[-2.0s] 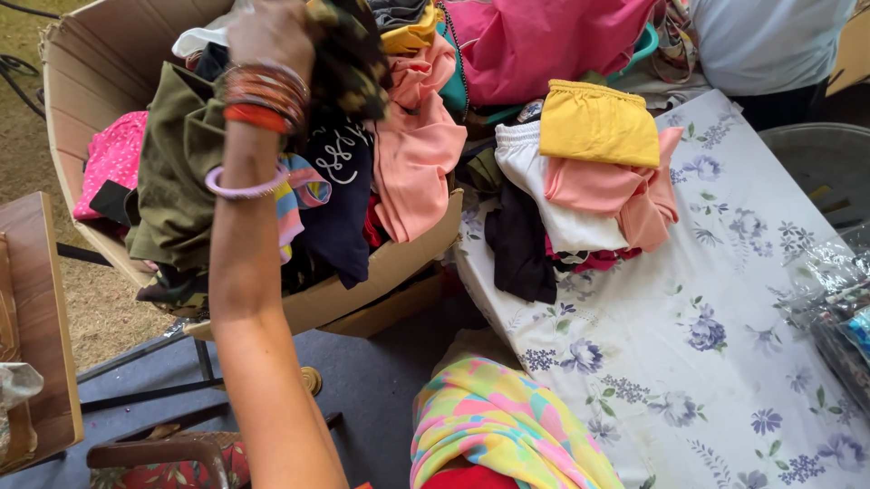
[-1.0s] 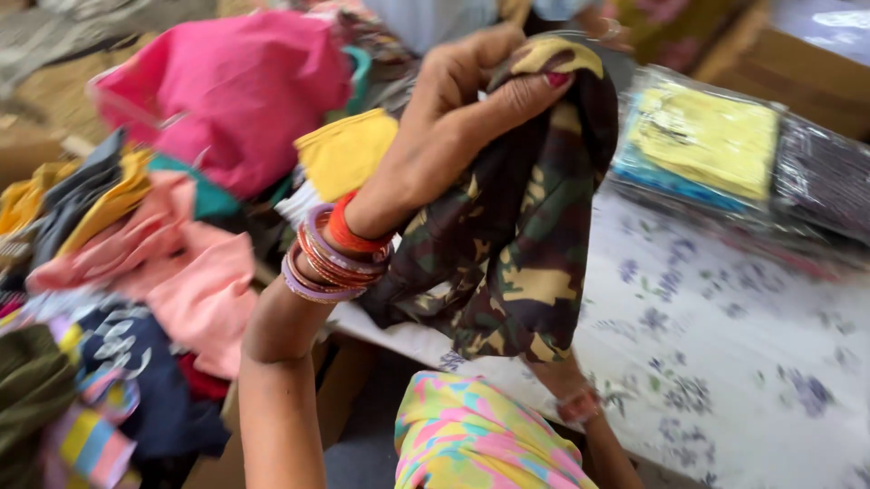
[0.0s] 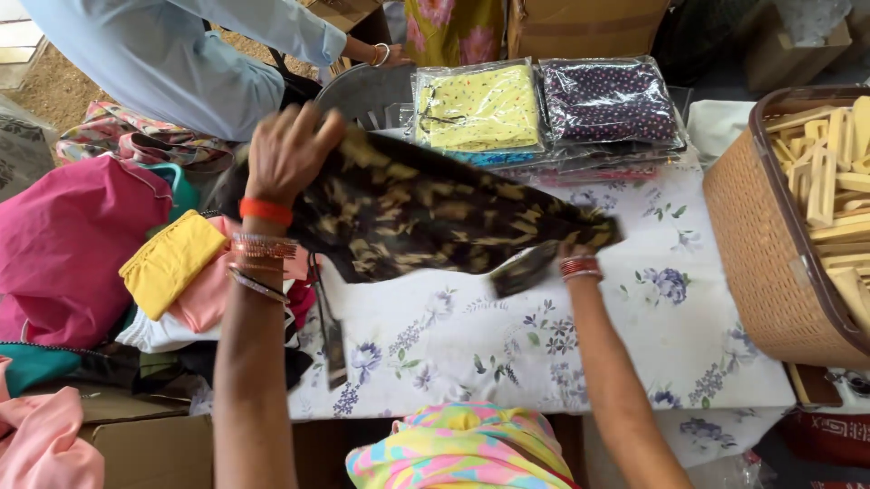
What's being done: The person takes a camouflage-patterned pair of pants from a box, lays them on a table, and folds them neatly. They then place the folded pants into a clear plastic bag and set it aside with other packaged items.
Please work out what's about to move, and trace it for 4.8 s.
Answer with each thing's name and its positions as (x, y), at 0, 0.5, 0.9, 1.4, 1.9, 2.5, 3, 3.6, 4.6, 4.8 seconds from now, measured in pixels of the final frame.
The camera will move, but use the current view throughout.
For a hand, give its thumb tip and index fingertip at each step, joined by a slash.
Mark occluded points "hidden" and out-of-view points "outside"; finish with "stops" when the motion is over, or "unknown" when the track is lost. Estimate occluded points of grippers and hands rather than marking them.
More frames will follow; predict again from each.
camouflage pants: (408, 211) (461, 350) (473, 357) (453, 338) (437, 340) (440, 350) (455, 338) (468, 344) (490, 351) (485, 344)
left hand: (334, 131)/(334, 126) (359, 408)/(365, 396) (401, 307)/(404, 262) (359, 252)/(357, 235) (344, 351)/(310, 346) (341, 358)/(320, 352) (329, 369)/(299, 344) (319, 364)/(295, 360) (464, 284)/(465, 264) (497, 262)/(493, 244)
right hand: (575, 240)/(565, 232) (643, 353)/(648, 346) (634, 300)/(632, 302) (595, 280)/(602, 245) (607, 280)/(615, 274) (611, 323)/(617, 320) (729, 372)/(716, 374) (684, 348)/(698, 349) (620, 268)/(636, 258) (627, 266)/(648, 261)

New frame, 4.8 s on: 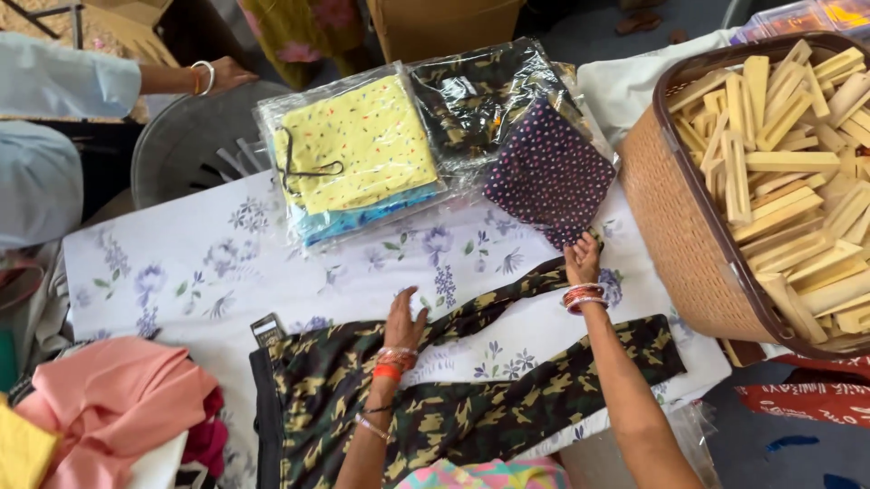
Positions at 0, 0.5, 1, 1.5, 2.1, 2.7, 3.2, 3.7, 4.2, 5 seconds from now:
camouflage pants: (442, 405) (436, 355) stops
bagged dark purple floral garment: (551, 174) (531, 192) (539, 201) (574, 165) (527, 104) (515, 104) (515, 115) (515, 123) (514, 120) (497, 126)
bagged yellow patterned garment: (355, 143) (355, 143) (355, 143) (355, 143) (355, 143) (339, 163) (341, 172) (332, 167) (339, 164) (348, 174)
left hand: (423, 310)/(412, 288) (471, 245)/(463, 236) (518, 248)/(509, 245) (545, 178)/(550, 164) (461, 102)/(451, 71) (423, 174)/(398, 141) (410, 186)/(417, 153) (374, 175)/(374, 153) (402, 182)/(394, 149) (425, 160)/(409, 137)
right hand: (565, 246)/(585, 231) (576, 205)/(608, 194) (595, 204)/(589, 202) (611, 234)/(592, 218) (470, 164)/(451, 166) (463, 221)/(461, 187) (483, 169)/(461, 145) (463, 168)/(447, 150) (426, 157)/(413, 126) (493, 143)/(487, 107)

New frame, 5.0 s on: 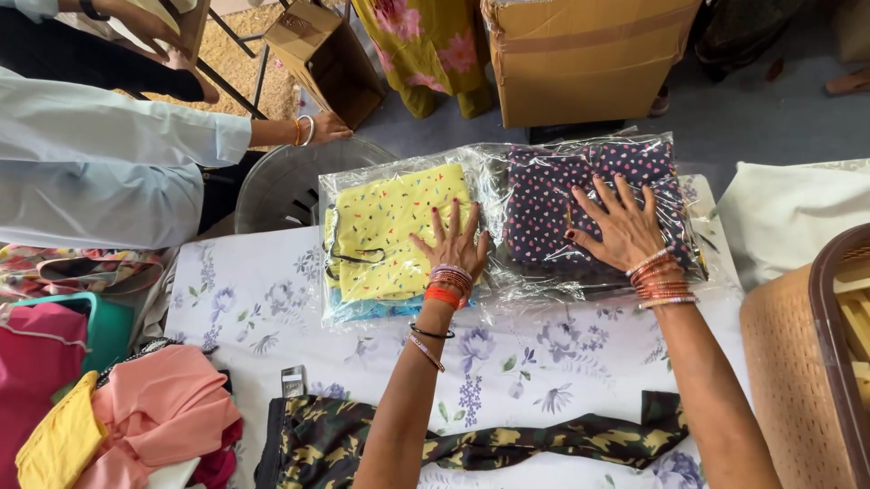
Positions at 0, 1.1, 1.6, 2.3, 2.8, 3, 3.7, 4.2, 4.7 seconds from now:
camouflage pants: (442, 448) outside outside (390, 413) (395, 422) (401, 423) (408, 421) (404, 425) (413, 433)
bagged dark purple floral garment: (594, 204) (624, 161) stops
left hand: (485, 234)/(476, 204) (312, 466)/(297, 444) (329, 396)/(333, 366) (259, 342)/(249, 319) (277, 461)/(244, 462) (276, 471)/(243, 466) outside/(258, 483) outside/(232, 477) (390, 468)/(372, 435)
right hand: (570, 235)/(577, 189) (617, 469)/(647, 440) (651, 432)/(669, 392) (562, 310)/(563, 272) outside/(691, 483) (664, 488)/(695, 475) (710, 459)/(758, 444) (735, 483)/(758, 467) (547, 464)/(565, 431)

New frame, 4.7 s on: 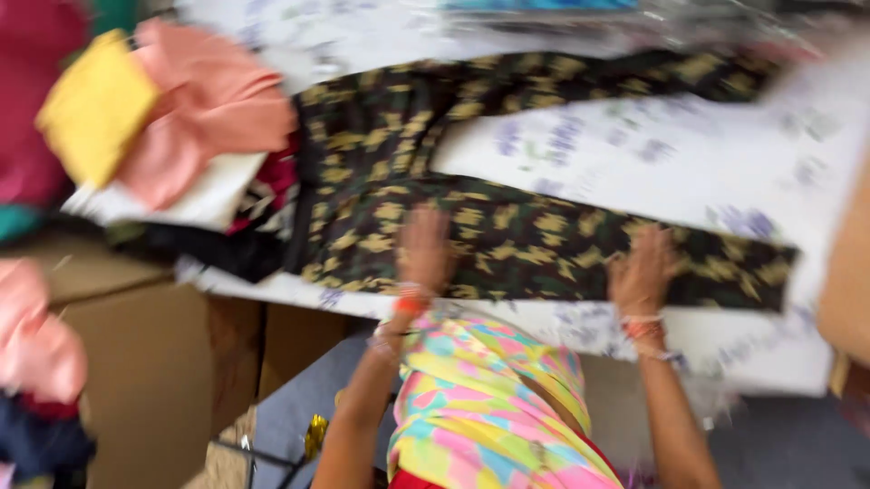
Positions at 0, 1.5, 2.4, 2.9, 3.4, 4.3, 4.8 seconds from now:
camouflage pants: (483, 217) (453, 207) (471, 226) (479, 216) (498, 224) (495, 234) (496, 232)
left hand: (446, 250)/(431, 217) (400, 192)/(390, 168) (348, 132)/(341, 115) (331, 121)/(329, 107) (317, 200)/(311, 180) (296, 266)/(281, 248) (306, 253)/(275, 241)
right hand: (619, 255)/(647, 227) (593, 230)/(625, 201) (736, 165)/(758, 137) (715, 97)/(716, 57) (694, 128)/(710, 108) (741, 283)/(758, 283) (749, 281)/(793, 278)

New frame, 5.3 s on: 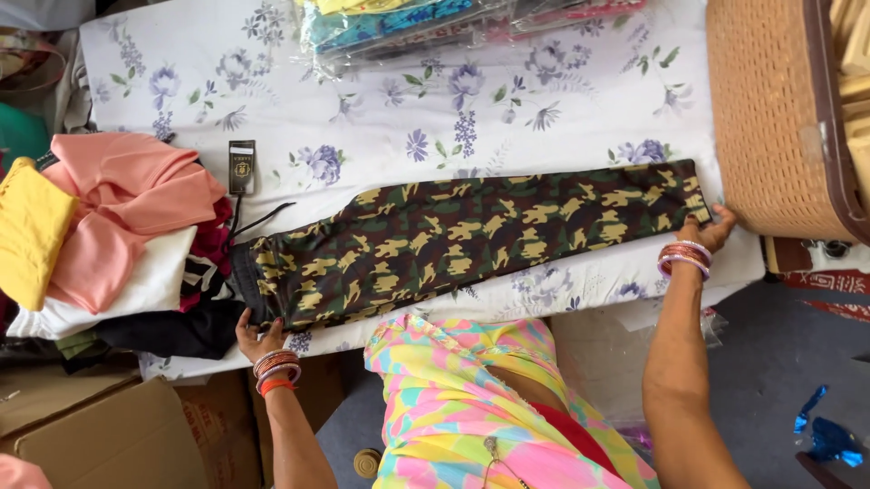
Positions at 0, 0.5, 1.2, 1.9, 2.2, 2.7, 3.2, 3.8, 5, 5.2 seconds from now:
camouflage pants: (455, 238) (462, 245) (441, 249) (441, 249) (441, 249) (441, 249) (441, 249) (457, 243) stops
left hand: (280, 319)/(249, 307) (289, 311)/(249, 304) (372, 234)/(352, 210) (369, 253)/(349, 225) (273, 268)/(241, 255) (276, 275)/(242, 259) (364, 312)/(360, 289) (348, 224)/(361, 209) (357, 206)/(342, 202) (360, 200)/(345, 196)
right hand: (690, 218)/(717, 205) (684, 223)/(709, 206) (626, 189)/(643, 161) (582, 188)/(608, 160) (619, 178)/(652, 161) (607, 187)/(645, 163) (584, 228)/(616, 202) (525, 242)/(526, 213) stops

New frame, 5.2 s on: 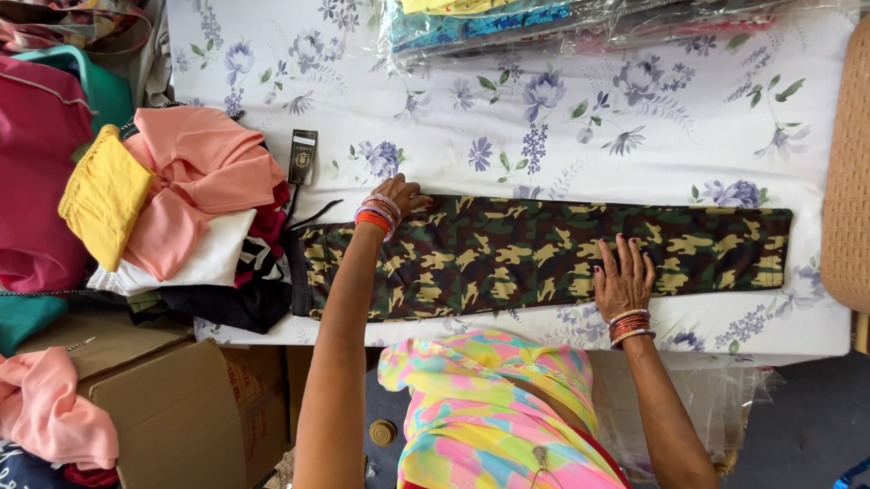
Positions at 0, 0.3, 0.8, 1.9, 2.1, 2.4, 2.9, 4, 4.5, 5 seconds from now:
camouflage pants: (523, 254) (521, 253) (519, 253) (518, 248) (522, 248) (512, 246) (513, 322) (518, 233) (505, 239) (496, 242)
left hand: (429, 202)/(413, 195) (419, 201)/(409, 183) (484, 247)/(476, 213) (321, 301)/(310, 314) (317, 305)/(315, 309) (307, 302)/(270, 301) (251, 285)/(250, 276) (429, 296)/(418, 282) (422, 305)/(413, 305) (378, 209)/(374, 189)
right hand: (597, 269)/(603, 239) (596, 269)/(601, 239) (566, 264)/(575, 227) (748, 268)/(782, 269) (755, 259)/(786, 266) (773, 260)/(805, 255) (833, 275)/(836, 267) (764, 232)/(802, 235) (775, 231)/(797, 231) (751, 203)/(758, 179)

